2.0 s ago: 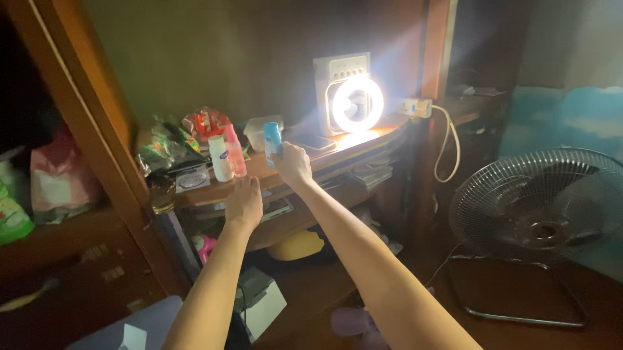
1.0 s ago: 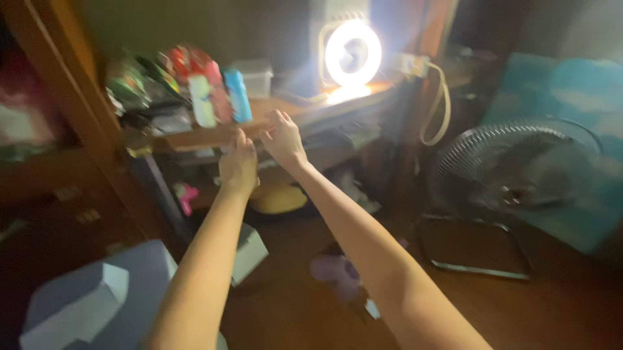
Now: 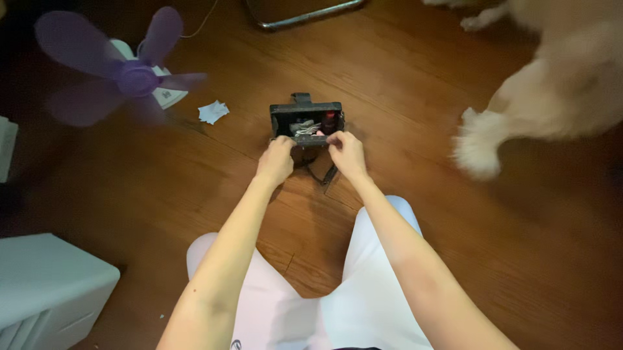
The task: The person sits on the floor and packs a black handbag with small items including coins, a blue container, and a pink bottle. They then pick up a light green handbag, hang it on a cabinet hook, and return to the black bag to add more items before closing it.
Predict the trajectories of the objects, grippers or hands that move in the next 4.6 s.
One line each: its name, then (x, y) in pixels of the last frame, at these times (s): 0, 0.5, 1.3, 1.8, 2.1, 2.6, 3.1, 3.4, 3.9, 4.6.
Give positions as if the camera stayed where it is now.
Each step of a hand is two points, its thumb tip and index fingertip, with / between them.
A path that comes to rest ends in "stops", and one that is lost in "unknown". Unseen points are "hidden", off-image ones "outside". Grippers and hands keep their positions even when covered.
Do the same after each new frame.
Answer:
red bottle with red cap: (330, 121) (330, 121) (330, 121) (330, 121) (330, 121) (338, 117) (332, 111) (333, 110) (331, 111) (307, 105)
black handbag: (307, 126) (307, 132) (309, 130) (312, 117) (308, 118) (303, 116) (302, 115) (301, 114) (301, 113) (316, 120)
left hand: (287, 157)/(294, 145) (290, 152)/(296, 140) (291, 154)/(298, 142) (295, 136)/(302, 122) (319, 133)/(326, 120) (327, 124)/(327, 110) (329, 120)/(326, 103) (328, 119)/(324, 107) (328, 120)/(322, 112) (299, 104)/(296, 94)
right hand: (332, 146)/(330, 140) (336, 136)/(334, 132) (319, 137)/(329, 137) (344, 128)/(345, 114) (343, 122)/(343, 99) (349, 119)/(331, 98) (345, 119)/(329, 94) (345, 119)/(330, 96) (344, 122)/(329, 98) (314, 118)/(305, 95)

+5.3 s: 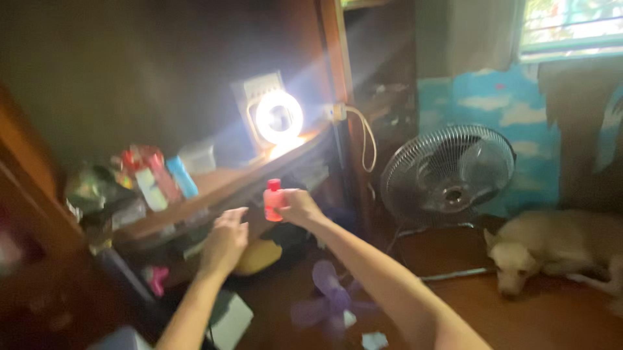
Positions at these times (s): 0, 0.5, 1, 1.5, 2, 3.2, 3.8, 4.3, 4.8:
red bottle with red cap: (274, 201) (230, 157) (206, 164) (191, 170) stops
left hand: (247, 224)/(245, 209) (210, 201)/(203, 191) (200, 206)/(200, 189) (206, 212)/(200, 193) (252, 261)/(256, 243) outside outside outside outside
right hand: (279, 208)/(277, 201) (234, 165)/(244, 161) (214, 172)/(220, 169) (208, 174)/(215, 171) (279, 243)/(278, 236) outside outside outside outside

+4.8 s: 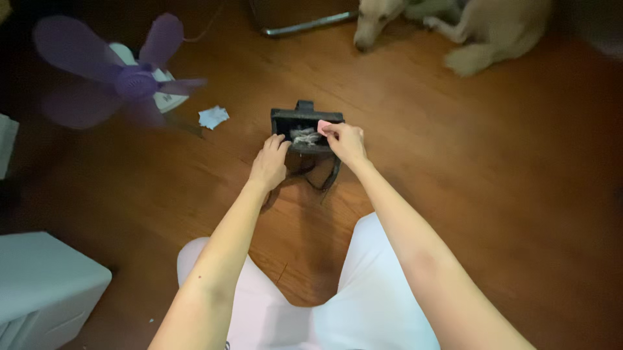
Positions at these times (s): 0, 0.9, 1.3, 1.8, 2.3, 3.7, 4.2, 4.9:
small pink case: (323, 127) (141, 54) outside outside outside outside hidden hidden
black handbag: (306, 133) (271, 141) (271, 141) (271, 141) (271, 141) (271, 141) (271, 141) (302, 137)
left hand: (279, 162)/(288, 141) (132, 57)/(148, 56) outside outside outside outside (158, 89)/(150, 70) (292, 170)/(300, 156)
right hand: (328, 133)/(324, 129) (153, 52)/(150, 31) outside outside outside outside (201, 78)/(202, 70) (323, 160)/(323, 150)

